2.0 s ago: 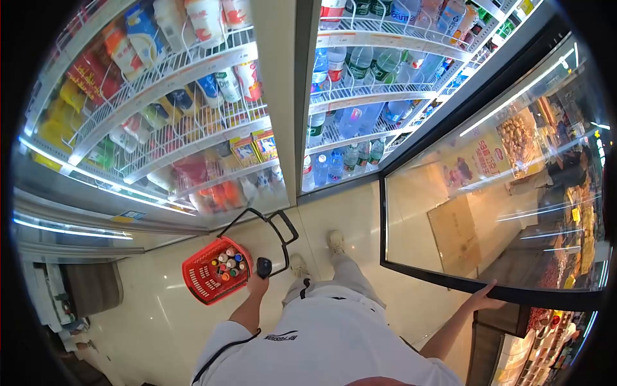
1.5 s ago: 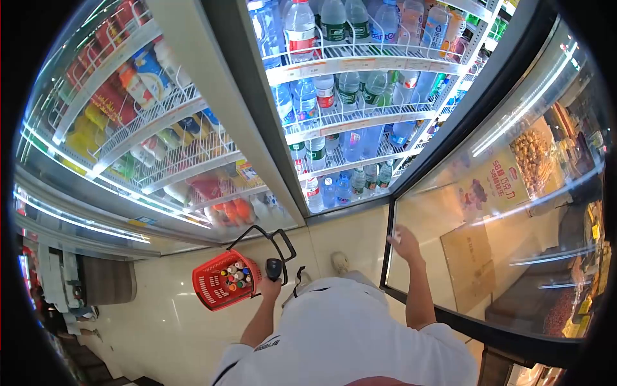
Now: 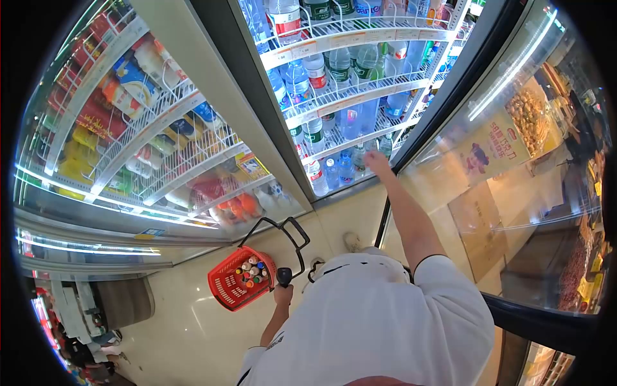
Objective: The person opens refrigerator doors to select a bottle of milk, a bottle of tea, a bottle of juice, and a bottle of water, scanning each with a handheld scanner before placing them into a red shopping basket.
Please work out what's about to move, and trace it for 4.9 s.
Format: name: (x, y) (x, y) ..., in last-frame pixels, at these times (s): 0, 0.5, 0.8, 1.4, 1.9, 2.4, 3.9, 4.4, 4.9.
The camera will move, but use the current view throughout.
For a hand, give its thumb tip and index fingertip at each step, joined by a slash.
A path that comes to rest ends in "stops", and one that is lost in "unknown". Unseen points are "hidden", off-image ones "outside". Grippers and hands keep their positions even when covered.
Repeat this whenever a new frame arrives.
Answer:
black handheld barcode scanner: (283, 277) (288, 279) (291, 294) (295, 291) (294, 289) (296, 295) (298, 242) (291, 274) (314, 278)
clear water bottle with green label: (366, 60) (366, 60) (366, 62) (364, 57) (374, 58) (378, 60) (340, 150) (321, 186) (345, 224)
left hand: (290, 286)/(286, 285) (295, 287)/(293, 286) (299, 302)/(297, 303) (304, 298)/(301, 299) (304, 296)/(301, 298) (305, 302)/(303, 303) (314, 258)/(313, 248) (311, 291)/(304, 274) (322, 297)/(317, 280)
right hand: (363, 156)/(364, 157) (372, 58)/(383, 57) (359, 49)/(379, 39) (356, 59)/(381, 50) (362, 65)/(386, 56) (365, 63)/(386, 57) (364, 128)/(320, 125) (326, 176)/(305, 166) (331, 244)/(332, 233)

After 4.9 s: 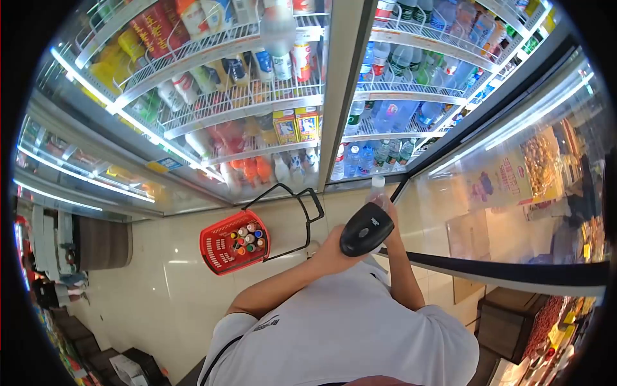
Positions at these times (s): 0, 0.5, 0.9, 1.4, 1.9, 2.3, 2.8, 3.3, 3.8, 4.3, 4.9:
black handheld barcode scanner: (365, 230) (412, 187) (366, 153) (355, 180) (335, 204) (323, 228) (272, 298) (225, 350) (201, 336) (209, 316) (273, 346)
clear water bottle with green label: (379, 198) (339, 217) (356, 225) (371, 212) (386, 206) (362, 211) (297, 297) (227, 351) (196, 326) (197, 289) (215, 257)
glass refrigerator door with gray frame: (501, 188) (518, 152) (465, 88) (460, 81) (419, 95) stops
left hand: (370, 250)/(367, 233) (420, 217)/(417, 191) (387, 174)/(382, 168) (375, 186)/(362, 169) (350, 210)/(345, 201) (340, 231)/(333, 223) (286, 306)/(285, 297) (235, 349)/(233, 344) (209, 333)/(206, 329) (215, 315)/(216, 311) (275, 345)/(278, 348)
right hand: (371, 209)/(372, 200) (348, 239)/(352, 219) (353, 236)/(362, 213) (370, 221)/(376, 204) (386, 212)/(383, 197) (362, 226)/(352, 204) (294, 328)/(272, 298) (227, 363)/(213, 353) (189, 328)/(190, 320) (188, 292)/(191, 292) (214, 266)/(216, 260)

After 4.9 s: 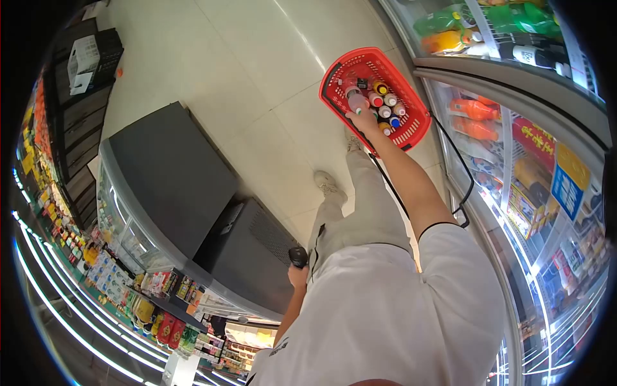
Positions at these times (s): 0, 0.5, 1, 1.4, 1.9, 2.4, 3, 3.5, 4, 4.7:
black handheld barcode scanner: (298, 257) (300, 258) (300, 257) (291, 244) (267, 224) (272, 227) (390, 261) (418, 279) (444, 268) (454, 274)
left hand: (305, 265)/(299, 263) (309, 263)/(304, 265) (310, 263)/(305, 265) (299, 252)/(294, 252) (271, 233)/(267, 232) (274, 237)/(270, 231) (383, 267)/(383, 260) (410, 284)/(415, 277) (436, 274)/(440, 265) (447, 278)/(450, 271)
right hand: (347, 114)/(356, 107) (340, 105)/(348, 101) (346, 116)/(352, 115) (383, 160)/(385, 160) (383, 218)/(384, 217) (371, 273)/(372, 271) (392, 302)/(391, 300) (387, 305)/(391, 303) (409, 301)/(410, 298) (414, 310)/(413, 308)

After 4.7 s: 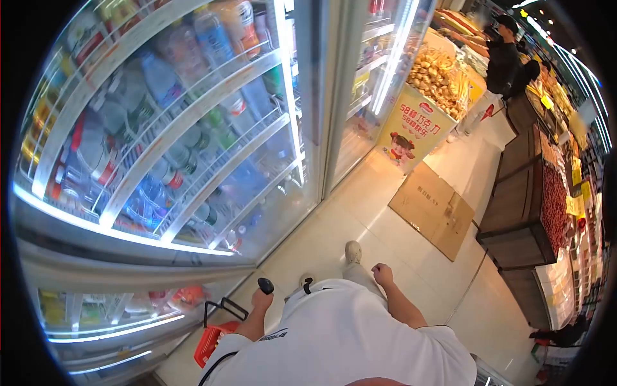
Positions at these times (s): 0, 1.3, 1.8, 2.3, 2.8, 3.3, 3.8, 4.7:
black handheld barcode scanner: (265, 286) (311, 245) (295, 259) (331, 233) (336, 249) (330, 246) (330, 288) (348, 328)
glass refrigerator door with gray frame: (371, 72) (371, 72) (371, 72) (371, 72) (371, 72) (371, 72) (371, 72) (378, 48)
left hand: (271, 293)/(266, 291) (320, 253)/(311, 252) (307, 266)/(299, 266) (342, 236)/(336, 239) (349, 249)/(341, 254) (342, 246)/(334, 250) (342, 286)/(335, 291) (358, 324)/(355, 327)
right hand: (374, 267)/(373, 268) (396, 224)/(398, 229) (393, 200)/(394, 205) (392, 171)/(391, 176) (390, 165)/(390, 171) (377, 166)/(377, 171) (342, 125)/(343, 122) (335, 121)/(337, 122)

